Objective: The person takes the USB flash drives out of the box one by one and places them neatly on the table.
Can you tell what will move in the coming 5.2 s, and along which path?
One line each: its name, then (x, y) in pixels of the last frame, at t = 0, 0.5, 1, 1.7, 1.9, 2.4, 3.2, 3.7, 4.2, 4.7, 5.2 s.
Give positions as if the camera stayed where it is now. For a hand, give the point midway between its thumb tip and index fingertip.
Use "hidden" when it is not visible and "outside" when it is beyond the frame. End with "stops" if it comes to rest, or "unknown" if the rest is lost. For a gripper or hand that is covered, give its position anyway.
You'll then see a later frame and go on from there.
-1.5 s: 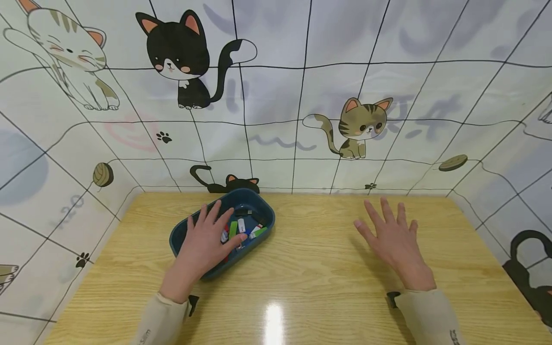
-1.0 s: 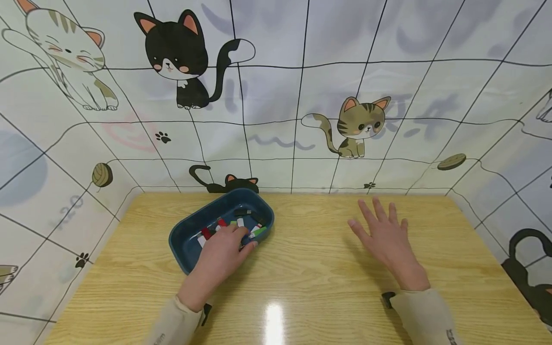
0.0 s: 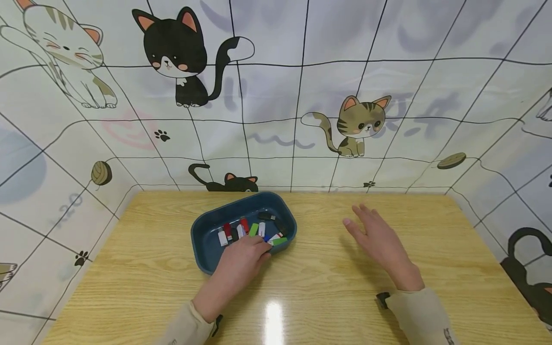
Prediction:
dark blue plastic box: (243, 233) (266, 238) (267, 239) (284, 238) (291, 234) (305, 232) (309, 235) stops
white USB flash drive: (261, 229) (261, 229) (261, 229) (261, 229) (261, 229) (261, 229) (261, 229) (261, 229) (301, 229) (326, 229) (333, 223)
left hand: (274, 254) (292, 267) (261, 236) (236, 219) (245, 220) (262, 213) (266, 214) stops
right hand: (353, 214) (332, 227) (320, 235) (336, 231) (344, 232) (359, 238) (370, 221) (334, 233) (328, 240) (331, 239) (335, 231)

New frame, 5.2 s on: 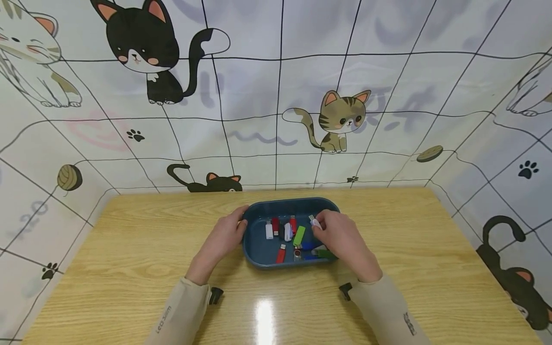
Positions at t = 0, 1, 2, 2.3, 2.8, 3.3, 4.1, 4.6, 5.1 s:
white USB flash drive: (315, 222) (362, 208) (366, 229) stops
right hand: (320, 227) (364, 212) (369, 231) (371, 232) (369, 219) (344, 213) (316, 243) (316, 252) (316, 252)

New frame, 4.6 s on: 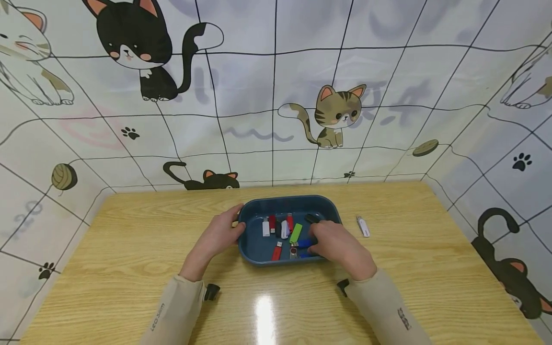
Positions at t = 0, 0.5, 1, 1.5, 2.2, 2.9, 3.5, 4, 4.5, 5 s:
green USB flash drive: hidden hidden hidden hidden (336, 210) (375, 216) (375, 224) stops
right hand: (314, 248) (314, 248) (315, 250) (315, 245) (336, 212) (373, 206) (375, 216) stops

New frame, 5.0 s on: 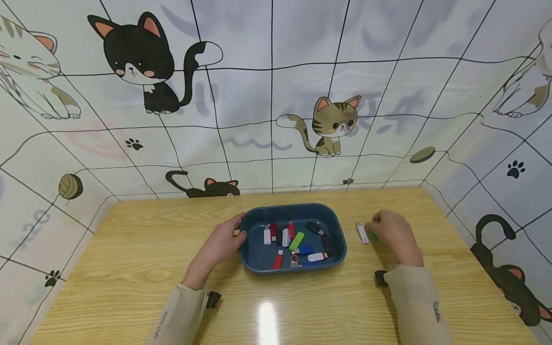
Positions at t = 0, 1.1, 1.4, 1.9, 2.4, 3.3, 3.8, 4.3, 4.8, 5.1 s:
blue USB flash drive: (305, 250) (305, 250) (305, 250) (305, 249) (304, 248) (304, 246) (313, 233) (328, 222) (355, 209) (373, 213)
right hand: (375, 225) (315, 229) (306, 239) (300, 249) (300, 252) (303, 249) (311, 239) (328, 225) (354, 213) (371, 208)

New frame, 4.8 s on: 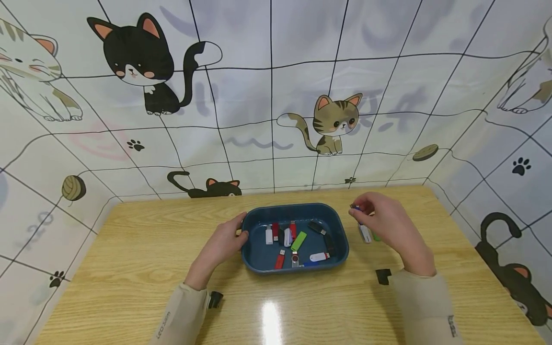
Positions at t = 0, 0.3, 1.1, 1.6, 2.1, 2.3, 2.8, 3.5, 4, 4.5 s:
blue USB flash drive: (357, 208) (375, 212) (393, 220) (392, 225) (392, 232) stops
right hand: (356, 212) (373, 207) (393, 210) (392, 216) (392, 224) (392, 226) (392, 228) (374, 206) (352, 207) (334, 217)

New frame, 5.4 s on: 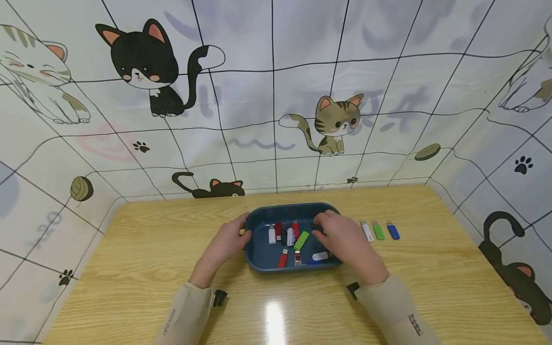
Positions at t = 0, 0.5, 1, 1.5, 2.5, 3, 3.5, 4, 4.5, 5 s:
dark blue plastic box: (298, 238) (298, 238) (298, 238) (298, 238) (298, 238) (298, 238) (284, 236) stops
black USB flash drive: (317, 226) hidden hidden hidden (329, 220) (359, 216) (349, 227) (348, 236) (347, 240) (345, 240)
left hand: (254, 222) (254, 222) (254, 222) (254, 222) (254, 222) (253, 222) (241, 220) stops
right hand: (318, 231) (316, 227) (321, 227) (321, 226) (331, 221) (360, 215) (351, 229) (356, 228) (348, 236) (350, 242)

